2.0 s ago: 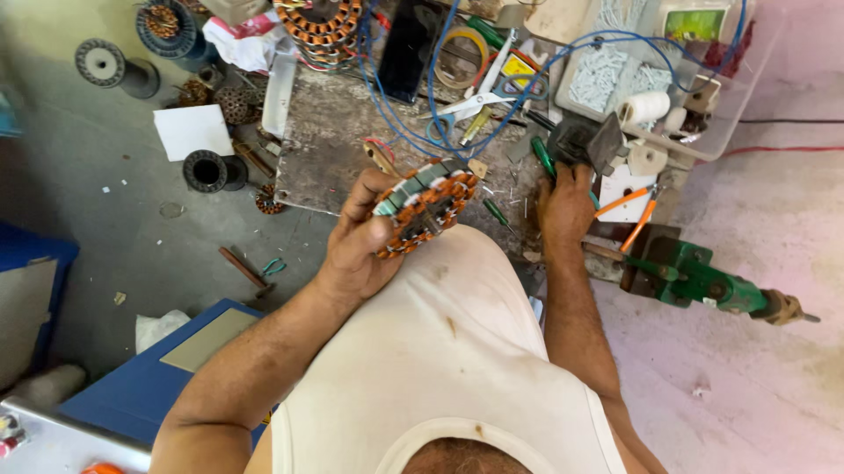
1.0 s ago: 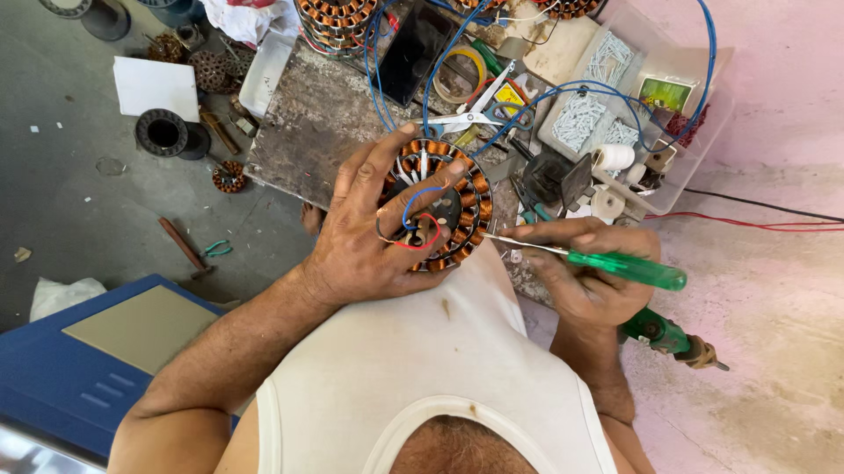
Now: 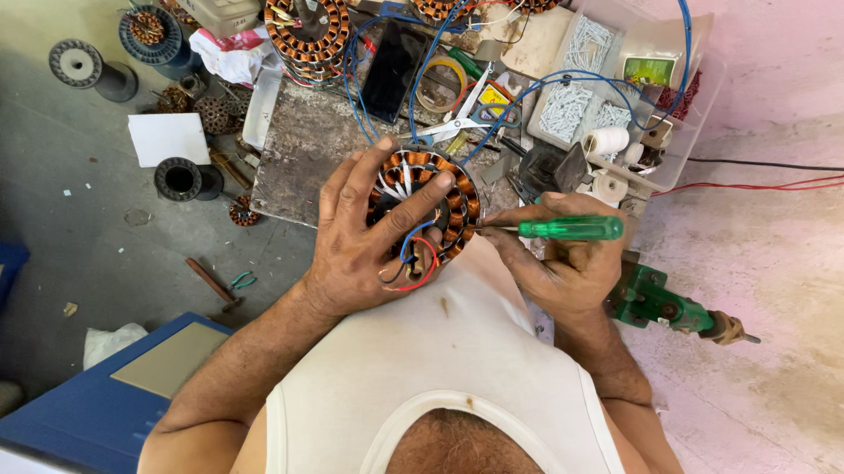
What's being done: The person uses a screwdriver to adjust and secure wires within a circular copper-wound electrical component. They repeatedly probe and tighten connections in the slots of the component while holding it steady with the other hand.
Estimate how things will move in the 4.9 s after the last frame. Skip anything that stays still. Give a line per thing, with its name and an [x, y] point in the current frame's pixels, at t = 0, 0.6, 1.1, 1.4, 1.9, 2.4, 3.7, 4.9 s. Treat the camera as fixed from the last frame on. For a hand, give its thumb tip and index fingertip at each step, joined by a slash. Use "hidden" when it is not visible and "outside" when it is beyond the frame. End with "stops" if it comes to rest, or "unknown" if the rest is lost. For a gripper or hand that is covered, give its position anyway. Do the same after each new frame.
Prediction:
copper-wound circular stator: [421, 211] [418, 215] [418, 215] [419, 213] [419, 214] [422, 209] [421, 210] [434, 199]
green-handled screwdriver: [543, 229] [549, 206] [553, 214] [547, 206] [566, 221] [555, 243] [551, 221] [487, 249]
left hand: [436, 232]/[443, 185] [438, 232]/[443, 187] [438, 230]/[444, 188] [432, 231]/[442, 186] [438, 237]/[447, 193] [443, 232]/[455, 201] [439, 236]/[449, 194] [440, 243]/[423, 243]
right hand: [499, 237]/[553, 199] [503, 217]/[557, 186] [505, 221]/[563, 194] [504, 216]/[558, 184] [523, 224]/[568, 208] [505, 236]/[556, 220] [510, 230]/[551, 206] [471, 254]/[476, 222]

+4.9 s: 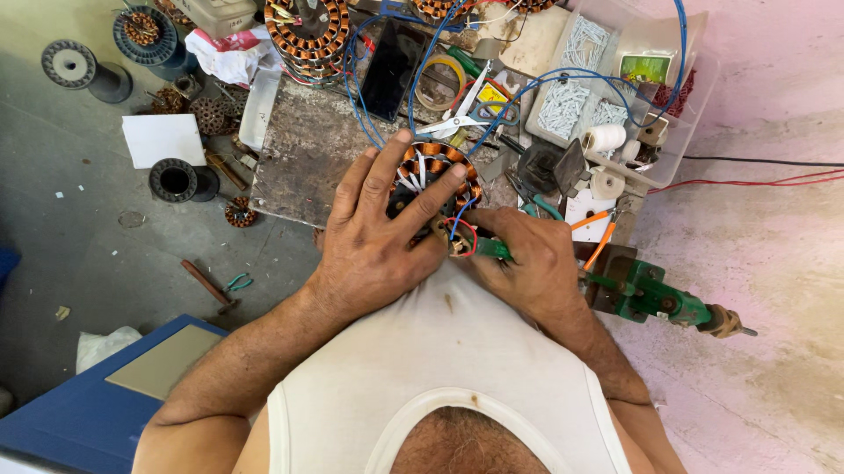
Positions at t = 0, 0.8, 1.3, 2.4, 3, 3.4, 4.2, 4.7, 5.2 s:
green-handled screwdriver: [483, 245] [491, 208] [516, 214] [580, 208] [584, 223] [550, 240] [530, 246] stops
left hand: [436, 239]/[419, 239] [440, 254]/[431, 229] [442, 254]/[431, 225] [436, 246]/[425, 239] [446, 223]/[446, 218] [448, 236]/[461, 173] [454, 235]/[465, 179] stops
right hand: [467, 250]/[471, 218] [480, 212]/[486, 202] [480, 222]/[488, 172] [581, 208]/[566, 191] [535, 231]/[562, 204] [510, 237]/[539, 217] [489, 235]/[517, 217] stops

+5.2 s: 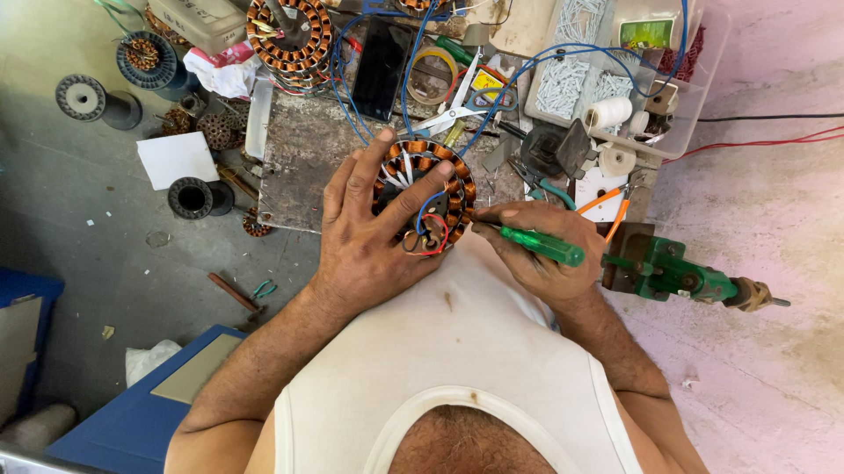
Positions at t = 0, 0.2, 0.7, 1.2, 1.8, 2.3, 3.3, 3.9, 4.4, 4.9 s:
copper-wound circular stator: [419, 196] [420, 197] [424, 199] [424, 201] [408, 205] [400, 201] [398, 198] [398, 200] [395, 205] [390, 207]
green-handled screwdriver: [522, 238] [516, 247] [536, 237] [593, 196] [528, 165] [479, 220] [452, 242] [474, 205] [482, 200] [477, 199]
left hand: [449, 233]/[452, 178] [450, 234]/[450, 177] [447, 238]/[451, 176] [442, 252]/[412, 214] [329, 195]/[421, 153] [322, 185]/[412, 158] [320, 191]/[396, 153] [320, 188]/[406, 158] [319, 199]/[407, 159] [313, 198]/[399, 154]
right hand: [482, 229]/[512, 214] [476, 235]/[499, 220] [493, 231]/[529, 203] [545, 197]/[602, 163] [493, 172]/[528, 141] [431, 210]/[466, 197] [408, 218]/[450, 221] [437, 200]/[478, 186] [451, 196]/[491, 182] [449, 195]/[485, 181]

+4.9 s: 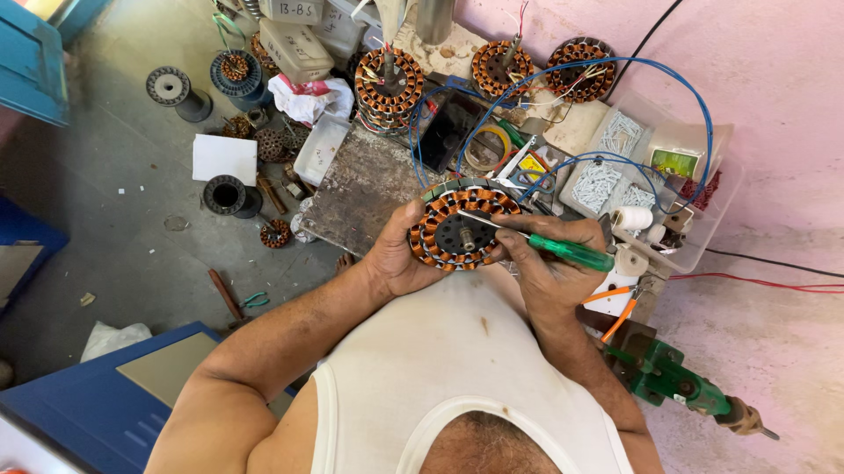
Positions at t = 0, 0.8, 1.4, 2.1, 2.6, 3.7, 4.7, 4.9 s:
copper-wound circular stator: [464, 226] [465, 227] [472, 228] [479, 236] [480, 235] [481, 233] [477, 237] [475, 237]
green-handled screwdriver: [537, 241] [539, 238] [560, 224] [568, 200] [560, 205] [554, 214] [566, 203] [560, 205]
left hand: [411, 198]/[478, 189] [410, 198]/[481, 198] [431, 192]/[494, 198] [452, 194]/[505, 205] [452, 193]/[505, 203] [452, 197]/[499, 201] [442, 197]/[497, 200] [440, 197]/[492, 199]
right hand: [512, 233]/[548, 228] [513, 230]/[544, 224] [530, 216]/[578, 193] [537, 203]/[590, 161] [528, 208]/[581, 165] [524, 217]/[572, 175] [535, 206]/[582, 166] [527, 206]/[573, 165]

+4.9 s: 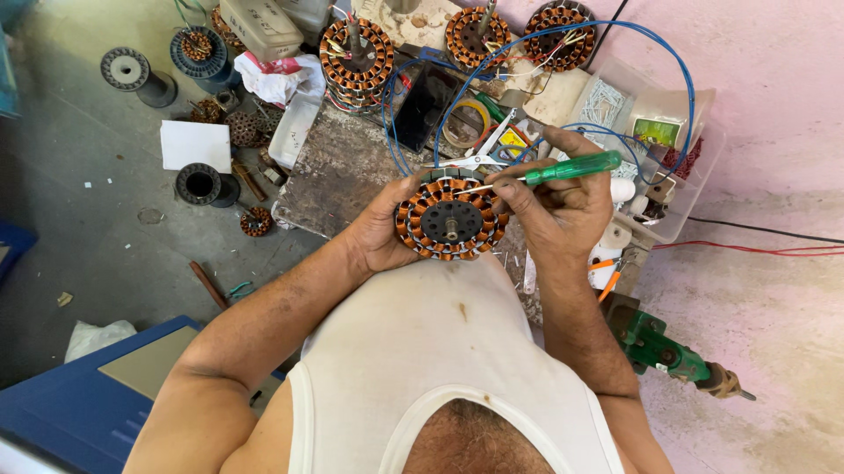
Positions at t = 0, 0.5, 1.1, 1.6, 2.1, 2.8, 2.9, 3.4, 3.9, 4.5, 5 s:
green-handled screwdriver: [537, 176] [537, 178] [537, 169] [539, 156] [534, 167] [512, 185] [509, 181] [512, 175] [483, 165] [508, 127] [552, 177]
left hand: [411, 173]/[468, 173] [412, 175]/[471, 178] [417, 175]/[470, 176] [416, 175]/[475, 178] [415, 171]/[471, 180] [412, 168]/[469, 180] [413, 169]/[468, 179] [411, 167]/[469, 176] [419, 168]/[476, 184] [417, 173]/[474, 179] [402, 189]/[447, 169]
right hand: [503, 180]/[549, 133] [503, 183]/[548, 137] [504, 179]/[550, 125] [506, 168]/[546, 115] [499, 181]/[537, 127] [486, 190]/[488, 146] [484, 187]/[486, 142] [488, 186]/[496, 141] [471, 192]/[466, 136] [488, 162]/[498, 88] [518, 189]/[553, 158]

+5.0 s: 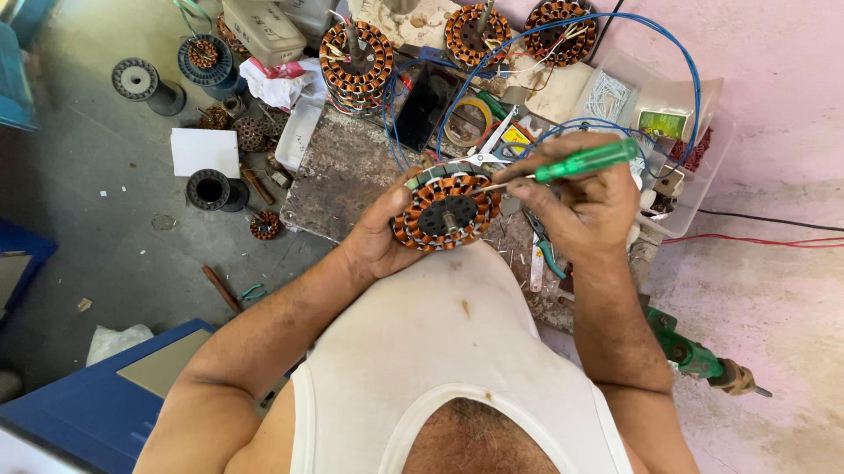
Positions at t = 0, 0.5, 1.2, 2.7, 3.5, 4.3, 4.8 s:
copper-wound circular stator: [446, 207] [430, 191] [436, 199] [437, 204] [440, 202] [439, 202] [449, 200]
green-handled screwdriver: [551, 172] [598, 233] [548, 254] [526, 250] [517, 244] [501, 254] [590, 199]
left hand: [399, 192]/[446, 169] [462, 244]/[454, 217] [458, 247]/[462, 177] [455, 239]/[469, 197] [462, 239]/[473, 219] [459, 248]/[467, 226] [426, 214]/[432, 182]
right hand: [518, 186]/[551, 153] [561, 228]/[610, 220] [516, 251]/[553, 233] [495, 248]/[534, 229] [489, 242]/[510, 212] [484, 241]/[491, 221] [558, 196]/[606, 175]

